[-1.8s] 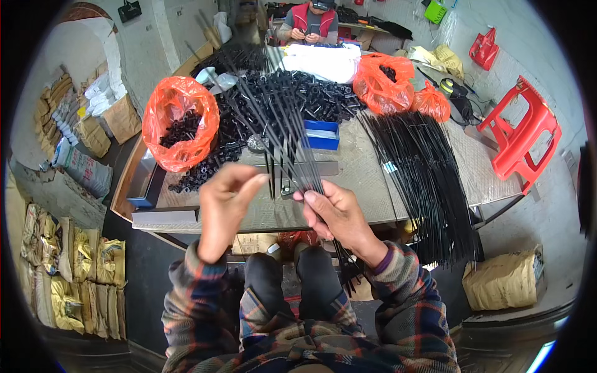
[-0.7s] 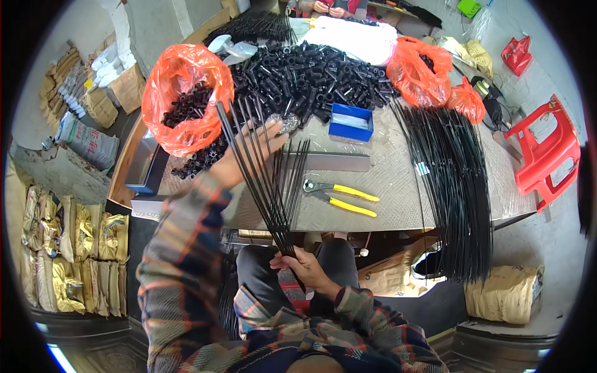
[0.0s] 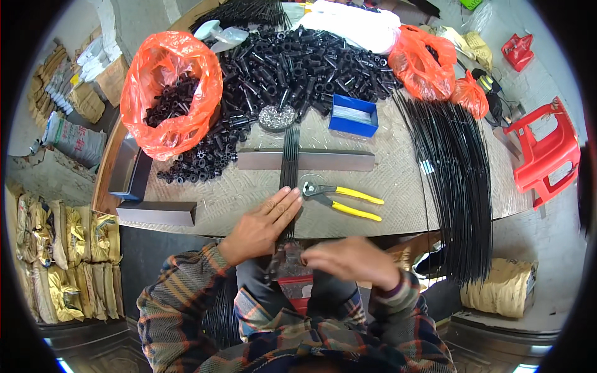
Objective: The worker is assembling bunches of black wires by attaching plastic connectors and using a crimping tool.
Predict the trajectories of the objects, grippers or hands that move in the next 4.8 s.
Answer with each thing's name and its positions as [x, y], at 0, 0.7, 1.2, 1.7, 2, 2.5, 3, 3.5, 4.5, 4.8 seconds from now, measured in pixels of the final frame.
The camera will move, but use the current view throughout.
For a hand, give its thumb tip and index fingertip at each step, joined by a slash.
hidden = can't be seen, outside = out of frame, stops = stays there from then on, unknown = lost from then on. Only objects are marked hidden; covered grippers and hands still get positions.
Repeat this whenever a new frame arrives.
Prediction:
bundle of black umbrella ribs: [288, 207] [288, 219] [283, 225] [277, 226] [280, 225] stops
left hand: [291, 243]/[299, 200] [287, 243]/[298, 199] [281, 229]/[292, 199] [268, 228]/[285, 198] [274, 235]/[291, 199] [274, 244]/[298, 199] [286, 242]/[296, 199] [279, 246]/[297, 200] [274, 246]/[298, 201] [281, 240]/[294, 198]
right hand: [316, 264]/[306, 255] [355, 107]/[354, 109] [313, 136]/[308, 134] [303, 136]/[300, 135] [309, 133]/[305, 133] [314, 132]/[307, 132] [314, 132]/[307, 132] [309, 131]/[309, 132] [317, 131]/[319, 131] [314, 132]/[316, 133]

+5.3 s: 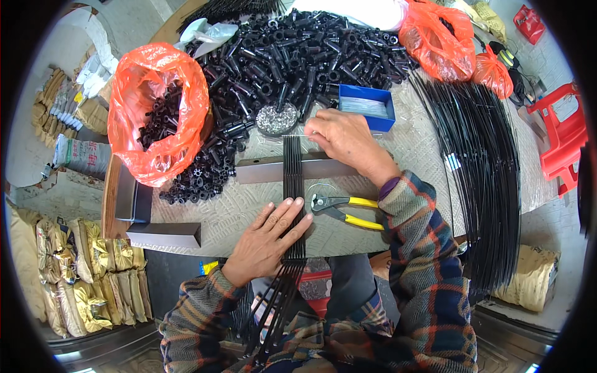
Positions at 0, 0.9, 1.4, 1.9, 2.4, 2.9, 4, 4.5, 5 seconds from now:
bundle of black umbrella ribs: [295, 242] [297, 251] [298, 252] [298, 258] [300, 261] [298, 258] hidden [295, 258] [297, 253]
thin silver wire: [293, 135] [293, 153] [295, 154] [294, 155] [296, 155] [292, 155] hidden [291, 158] [296, 155]
left hand: [299, 262]/[309, 215] [309, 278]/[305, 229] [298, 273]/[307, 233] [306, 280]/[309, 233] [306, 276]/[309, 231] [307, 278]/[304, 230] unknown
right hand: [315, 135]/[317, 133] [366, 101]/[364, 103] [367, 106]/[367, 105] [330, 102]/[324, 96] [316, 103]/[311, 102] [322, 149]/[319, 148] [318, 150]/[317, 151] [311, 149]/[312, 148] [321, 147]/[324, 144]

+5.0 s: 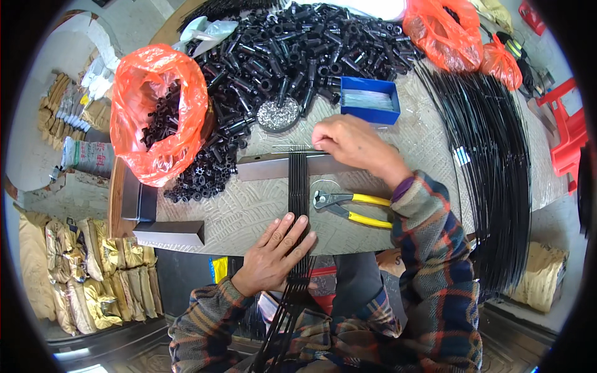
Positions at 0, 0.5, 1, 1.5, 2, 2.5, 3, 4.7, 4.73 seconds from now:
bundle of black umbrella ribs: [298, 252] [305, 235] [291, 233] [282, 309] [285, 302] [287, 294] [280, 294] [311, 256] [310, 261]
thin silver wire: [297, 152] hidden hidden hidden hidden hidden hidden [309, 244] [309, 249]
thin silver wire: [295, 145] hidden hidden hidden hidden hidden hidden [307, 238] [307, 243]
thin silver wire: hidden hidden hidden [309, 293] [310, 291] [299, 308] [288, 330] [325, 312] [323, 316]
left hand: [312, 279]/[309, 231] [298, 243]/[311, 215] [316, 268]/[318, 222] [300, 307]/[315, 287] [303, 295]/[319, 275] [310, 309]/[319, 279] [312, 323]/[318, 290] [315, 303]/[316, 297] [314, 304]/[314, 298]
right hand: [322, 142]/[325, 140] [366, 97]/[368, 96] [398, 215]/[383, 195] [350, 292]/[327, 304] [342, 289]/[328, 299] [350, 298]/[332, 318] [335, 321]/[314, 344] [325, 314]/[318, 308] [319, 314]/[312, 307]

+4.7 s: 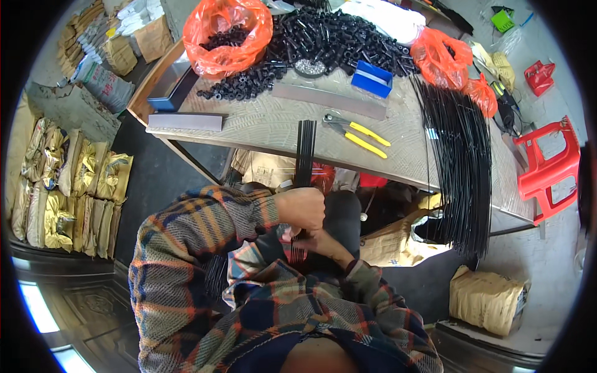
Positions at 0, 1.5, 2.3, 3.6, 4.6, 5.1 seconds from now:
bundle of black umbrella ribs: [302, 186] [301, 210] [293, 223] [300, 245] [295, 245] [293, 242]
thin silver wire: [304, 174] [309, 185] hidden [310, 199] [303, 191] [303, 194]
thin silver wire: [304, 169] [311, 177] hidden [306, 194] stops
thin silver wire: [299, 248] hidden hidden [308, 225] [302, 217] [300, 217]
short black plastic connector: hidden [336, 80] [307, 98] [301, 186] [292, 181] [289, 183]
long black plastic sleeve: hidden hidden [336, 89] [314, 166] [338, 198] [329, 205]
left hand: [297, 225]/[299, 218] [310, 187]/[320, 189] [291, 176]/[302, 181] [303, 206]/[298, 195] [296, 198]/[292, 185] [293, 201]/[286, 186]
right hand: [293, 251]/[288, 243] [342, 80]/[337, 78] [311, 92]/[314, 90] [295, 176]/[297, 175] [325, 187]/[322, 180] [299, 203]/[308, 184]

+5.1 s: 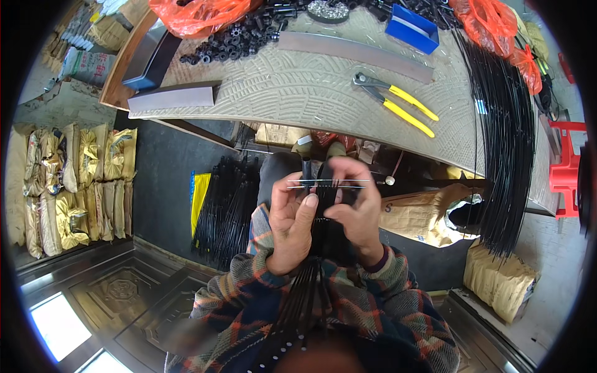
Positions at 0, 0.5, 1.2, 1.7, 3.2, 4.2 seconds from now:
thin silver wire: [326, 186] [325, 195] [317, 194] [312, 192] hidden [300, 188]
thin silver wire: [331, 181] [325, 190] [321, 189] [313, 185] hidden [301, 182]
short black plastic connector: [307, 173] [302, 181] [299, 177] [298, 180] [318, 173] [280, 181]
long black plastic sleeve: [360, 200] [348, 209] [341, 213] [335, 204] [321, 146] [270, 154]
left hand: [313, 198]/[302, 175] [307, 205]/[301, 187] [298, 198]/[304, 183] [296, 199]/[305, 185] [317, 189]/[317, 171] [274, 195]/[295, 171]
right hand: [321, 201]/[332, 172] [314, 212]/[316, 200] [310, 206]/[313, 199] [305, 207]/[306, 200] [310, 161]/[306, 129] [294, 202]/[295, 198]

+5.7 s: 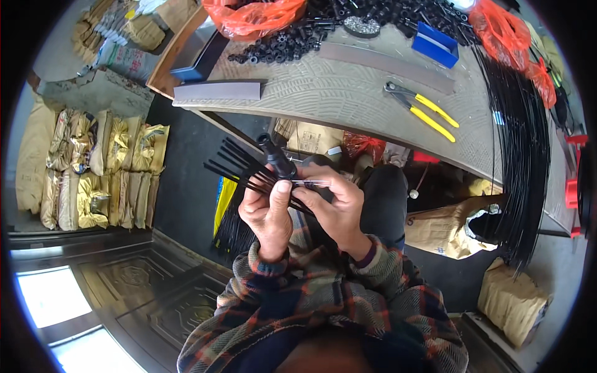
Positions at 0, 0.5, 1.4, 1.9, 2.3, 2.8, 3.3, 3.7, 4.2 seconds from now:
bundle of black umbrella ribs: [280, 191] [275, 194] [276, 201] [271, 204] [269, 204] [264, 201] [263, 203] [266, 214] [280, 215]
thin silver wire: [304, 185] [301, 183] [298, 191] [297, 196] [295, 198] [291, 195] [288, 198] [293, 213] hidden
thin silver wire: [304, 181] [301, 180] [297, 189] [295, 194] [294, 197] [290, 192] [288, 195] [293, 211] hidden
short black plastic connector: [286, 172] [280, 176] [272, 183] [271, 188] [271, 189] [269, 192] [267, 194] [277, 208] [290, 201]
long black plastic sleeve: [272, 152] [263, 155] [254, 165] [254, 173] [254, 174] [254, 177] [253, 181] [254, 199] [269, 197]
left hand: [284, 182]/[276, 171] [273, 185]/[273, 164] [260, 191]/[272, 173] [270, 201]/[279, 180] [266, 201]/[281, 186] [260, 202]/[283, 189] [264, 202]/[279, 185] [268, 221]/[287, 199] [302, 222]/[297, 197]
right hand: [298, 191]/[302, 178] [287, 190]/[296, 182] [284, 201]/[289, 193] [284, 205]/[295, 199] [290, 209]/[297, 199] [289, 207]/[295, 199] [288, 209]/[293, 201] [281, 223]/[297, 204] [292, 214]/[304, 191]

